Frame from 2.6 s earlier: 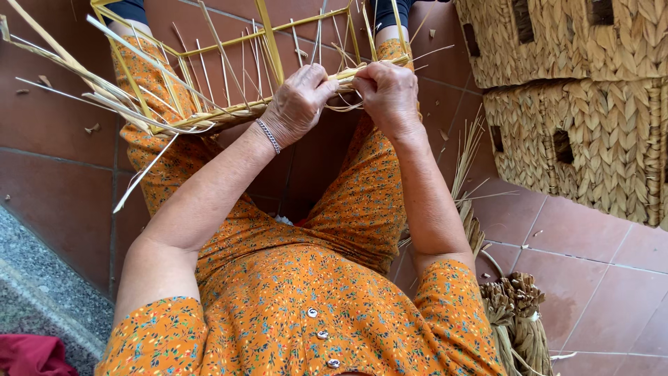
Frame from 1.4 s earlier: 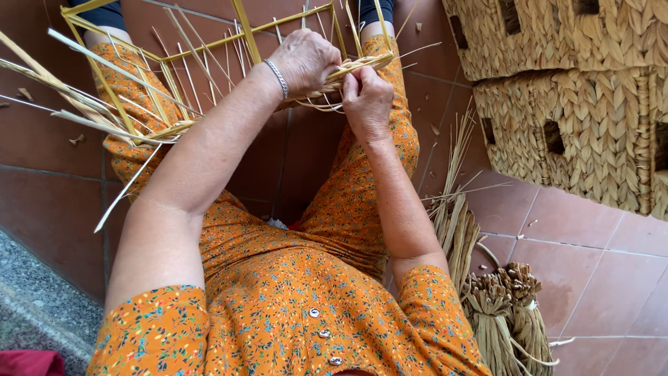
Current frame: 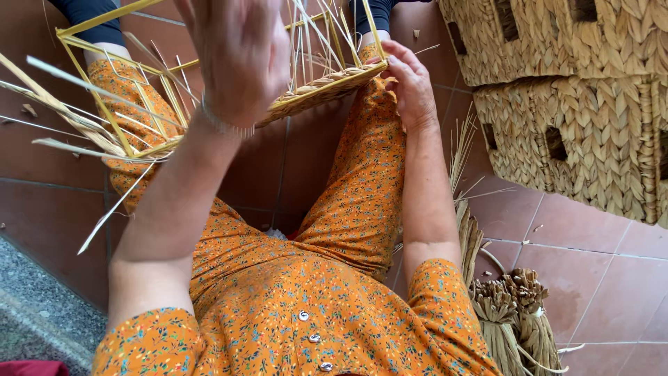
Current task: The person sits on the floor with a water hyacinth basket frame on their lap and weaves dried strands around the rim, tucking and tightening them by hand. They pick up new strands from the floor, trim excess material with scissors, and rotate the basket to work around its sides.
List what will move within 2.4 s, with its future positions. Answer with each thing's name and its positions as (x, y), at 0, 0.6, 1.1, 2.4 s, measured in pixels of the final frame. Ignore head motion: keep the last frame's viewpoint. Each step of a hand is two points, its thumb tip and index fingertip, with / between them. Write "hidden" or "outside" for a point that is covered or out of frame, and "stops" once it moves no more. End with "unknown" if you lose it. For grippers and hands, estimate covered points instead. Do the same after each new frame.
partly woven water hyacinth basket with yellow frame: (261, 84) (240, 84) (226, 74) (227, 76)
left hand: (263, 12)/outside (292, 61)/(288, 43) (294, 15)/outside (287, 10)/outside
right hand: (390, 52)/(383, 39) (411, 49)/(414, 47) (336, 47)/(329, 11) (332, 24)/outside

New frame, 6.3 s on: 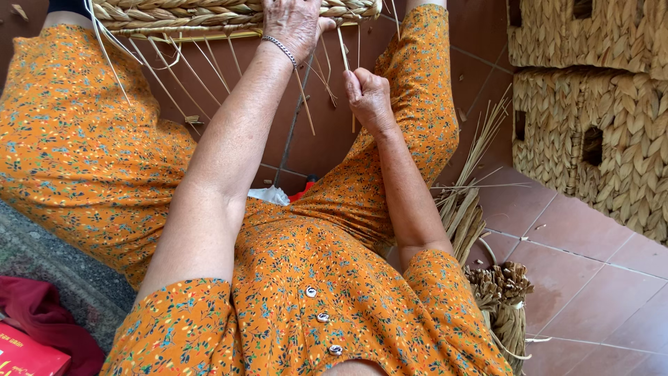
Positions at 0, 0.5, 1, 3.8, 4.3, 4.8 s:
partly woven water hyacinth basket with yellow frame: (235, 15) (235, 23) outside (227, 37) (307, 32) (331, 25)
right hand: (344, 65)/(352, 84) (332, 48)/(340, 56) (335, 49)/(347, 41) (338, 30)/(348, 36) (349, 47)/(349, 35) (370, 32)/(373, 37)

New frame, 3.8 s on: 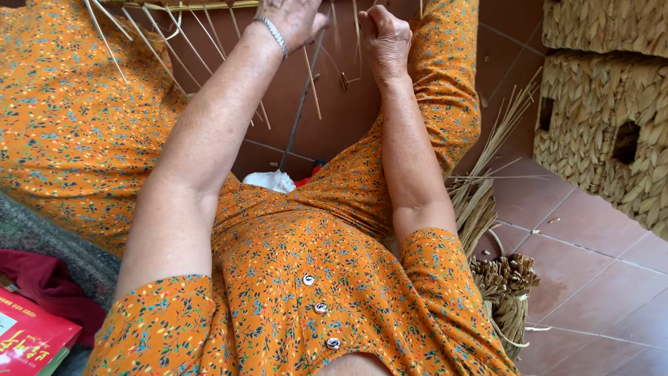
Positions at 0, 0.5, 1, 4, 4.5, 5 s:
partly woven water hyacinth basket with yellow frame: (230, 4) outside outside outside outside outside
right hand: outside/(365, 6) (365, 19)/(366, 5) (390, 3)/(393, 8) outside outside outside

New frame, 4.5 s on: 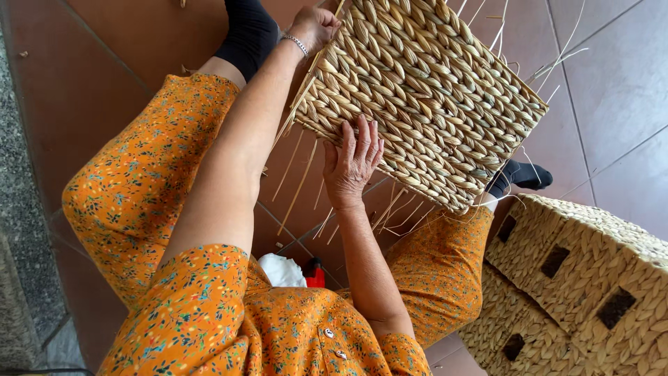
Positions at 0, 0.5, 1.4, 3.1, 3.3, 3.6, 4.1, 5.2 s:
partly woven water hyacinth basket with yellow frame: (420, 96) (418, 96) (415, 94) (414, 108) (416, 104) (422, 106) (417, 121) (380, 135)
left hand: (369, 3)/(363, 12) (351, 64)/(336, 42) (323, 65)/(322, 66) unknown
right hand: (323, 126)/(347, 103) (325, 122)/(348, 100) (326, 120)/(348, 97) (326, 121)/(349, 96) (325, 119)/(348, 93) (325, 121)/(348, 96) (393, 150)/(403, 141) (465, 191)/(472, 185)

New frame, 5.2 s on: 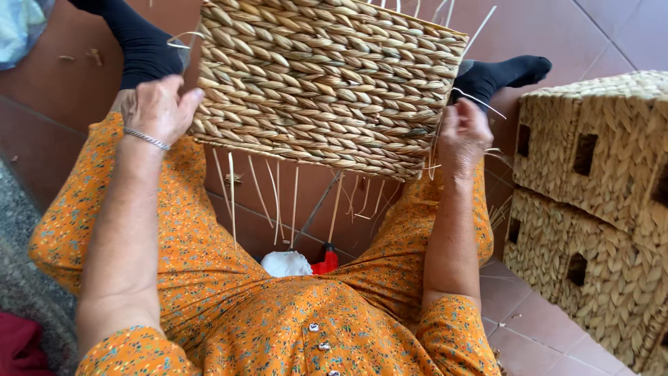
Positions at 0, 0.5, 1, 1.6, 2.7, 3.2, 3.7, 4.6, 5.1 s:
partly woven water hyacinth basket with yellow frame: (324, 86) (327, 83) (319, 99) (313, 102) (317, 98) (319, 93) (450, 8) (376, 110) (390, 142)
right hand: (447, 106)/(455, 97) (442, 64)/(471, 35) (459, 100)/(438, 106) (448, 101)/(448, 98) (443, 108)/(449, 79) (454, 56)/(458, 39) outside/(651, 39) (504, 120)/(511, 116) (323, 174)/(368, 101)

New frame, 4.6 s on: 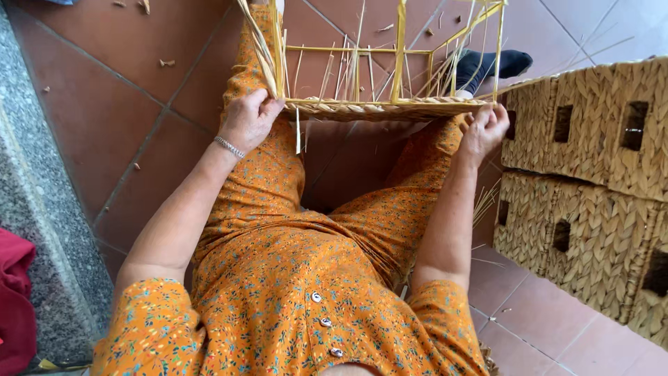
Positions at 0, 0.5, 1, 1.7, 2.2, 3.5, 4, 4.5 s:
partly woven water hyacinth basket with yellow frame: (386, 78) (402, 81) (404, 81) (385, 91) (387, 95) (384, 111) (384, 103) (387, 101)
left hand: (281, 100)/(270, 103) (348, 119)/(348, 50) (365, 105)/(359, 91) (326, 109)/(320, 104) (323, 135)/(326, 124) (339, 106)/(330, 104) unknown
right hand: (493, 99)/(498, 98) (340, 115)/(386, 47) (332, 109)/(368, 60) (339, 123)/(344, 117) (343, 128)/(350, 128) (397, 119)/(397, 109) (380, 128)/(387, 115) (386, 129)/(403, 109)

